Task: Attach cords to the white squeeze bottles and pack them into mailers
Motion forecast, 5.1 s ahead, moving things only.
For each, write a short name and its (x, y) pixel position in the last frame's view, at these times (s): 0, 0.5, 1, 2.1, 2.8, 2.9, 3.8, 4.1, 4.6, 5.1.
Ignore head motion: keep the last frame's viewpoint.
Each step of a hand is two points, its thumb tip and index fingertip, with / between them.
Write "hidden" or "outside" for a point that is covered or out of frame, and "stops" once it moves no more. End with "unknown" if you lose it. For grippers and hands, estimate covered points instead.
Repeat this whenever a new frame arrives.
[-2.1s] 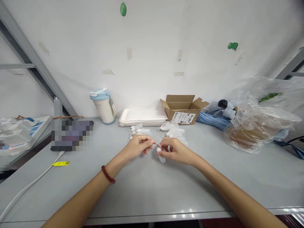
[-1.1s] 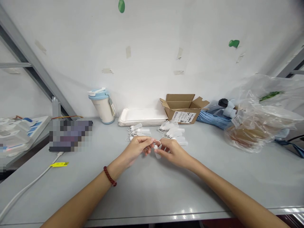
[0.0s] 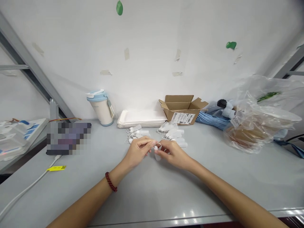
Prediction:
white squeeze bottle with cord: (157, 153) (159, 155) (158, 154) (158, 153) (159, 149) (157, 144) (140, 138) (140, 139) (143, 140) hidden
white squeeze bottle with cord: hidden hidden hidden hidden hidden hidden hidden hidden (173, 133) (164, 137)
left hand: (156, 142)/(159, 148) (157, 143)/(160, 150) (156, 143)/(156, 145) (155, 142)/(156, 147) (156, 144)/(154, 146) (152, 140)/(149, 143) (133, 134)/(128, 141) (133, 132)/(129, 137) (143, 146)/(138, 149) (148, 141)/(148, 140)
right hand: (156, 152)/(157, 154) (157, 152)/(156, 155) (157, 152)/(158, 154) (156, 150)/(157, 153) (157, 151)/(158, 152) (160, 150)/(157, 145) (180, 133)/(172, 132) (177, 134)/(173, 134) (183, 134)/(173, 133) (169, 134)/(165, 132)

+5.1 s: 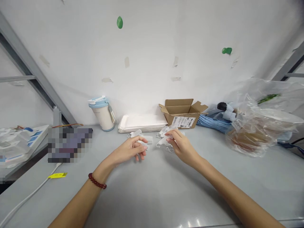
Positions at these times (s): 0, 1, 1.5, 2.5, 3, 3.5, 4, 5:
left hand: (148, 146)/(148, 145) (153, 146)/(150, 152) (153, 146)/(151, 151) (153, 146)/(151, 151) (154, 149)/(151, 154) stops

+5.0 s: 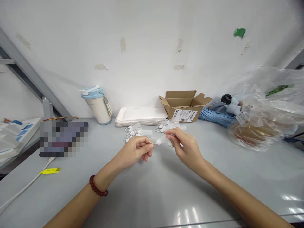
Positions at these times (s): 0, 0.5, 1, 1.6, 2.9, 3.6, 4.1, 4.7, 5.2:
white squeeze bottle with cord: (162, 140) (161, 142) (162, 140) (160, 141) (139, 133) (140, 134) hidden hidden hidden
white squeeze bottle with cord: hidden hidden hidden hidden hidden hidden (173, 137) (169, 142) (166, 139)
left hand: (155, 145)/(152, 152) (154, 146)/(154, 153) (154, 145)/(153, 151) (153, 143)/(151, 151) (132, 128)/(131, 130) (134, 128)/(134, 129) (142, 131)/(143, 134) (148, 138)/(148, 144) (149, 138)/(151, 142)
right hand: (170, 136)/(166, 137) (169, 137)/(164, 138) (169, 135)/(165, 136) (167, 135)/(164, 138) (178, 129)/(174, 126) (165, 140)/(165, 135) (170, 134)/(168, 134) (168, 148)/(167, 143) (165, 141)/(163, 139)

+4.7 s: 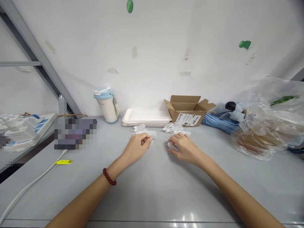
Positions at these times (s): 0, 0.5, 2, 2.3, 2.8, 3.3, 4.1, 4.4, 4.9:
white squeeze bottle with cord: (172, 144) (170, 141) (167, 147) (167, 146) (167, 147) (167, 148) stops
left hand: (153, 138)/(152, 145) (154, 139)/(155, 143) (158, 144)/(157, 149) (158, 144)/(156, 149) (159, 146)/(157, 150) (159, 147)/(157, 152) (161, 151)/(158, 156) (160, 149)/(158, 154) (161, 148)/(159, 153)
right hand: (171, 149)/(169, 145) (168, 143)/(167, 141) (165, 144)/(164, 150) (165, 144)/(164, 149) (166, 143)/(166, 150) (166, 145)/(167, 152) (166, 149)/(163, 151) (165, 147)/(163, 148) (165, 146)/(163, 147)

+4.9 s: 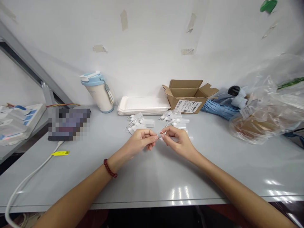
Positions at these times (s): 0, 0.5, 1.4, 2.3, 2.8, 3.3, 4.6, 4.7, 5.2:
white squeeze bottle with cord: (163, 137) (162, 138) (139, 114) (141, 117) (141, 117) (141, 117) hidden hidden hidden
white squeeze bottle with cord: hidden hidden (179, 125) (179, 125) (180, 124) (179, 118) (162, 126) stops
white squeeze bottle with cord: hidden hidden (185, 139) (185, 139) (186, 143) (185, 145) stops
left hand: (159, 137)/(157, 142) (160, 139)/(157, 143) (133, 116)/(132, 118) (131, 116)/(132, 115) (133, 117)/(134, 116) (137, 118)/(137, 118) (153, 128)/(151, 135) stops
right hand: (163, 135)/(162, 136) (161, 135)/(161, 138) (186, 116)/(183, 117) (183, 121)/(185, 119) (182, 124)/(182, 125) (182, 115)/(181, 117) (169, 124)/(166, 127) stops

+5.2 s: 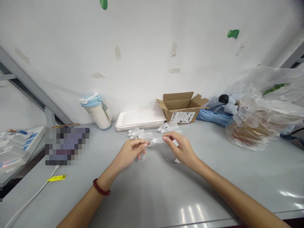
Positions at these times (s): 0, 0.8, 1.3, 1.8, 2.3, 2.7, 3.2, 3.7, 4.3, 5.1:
white squeeze bottle with cord: (158, 141) (158, 142) (157, 144) (156, 147) (158, 144) (157, 145) (158, 145) (159, 143) (137, 129) (138, 132)
left hand: (149, 144)/(149, 150) (149, 145)/(148, 152) (149, 147)/(150, 152) (151, 149)/(151, 155) (150, 147)/(150, 146) (151, 148)/(149, 151) (151, 147)/(150, 151) (147, 141)/(150, 149) (131, 131)/(130, 136) (127, 129)/(129, 130)
right hand: (164, 137)/(163, 141) (163, 138)/(163, 144) (161, 141)/(162, 146) (160, 143)/(160, 147) (163, 139)/(162, 144) (162, 141)/(161, 145) (162, 142)/(161, 146) (164, 139)/(162, 145) (168, 137)/(170, 136) (178, 161)/(176, 154)

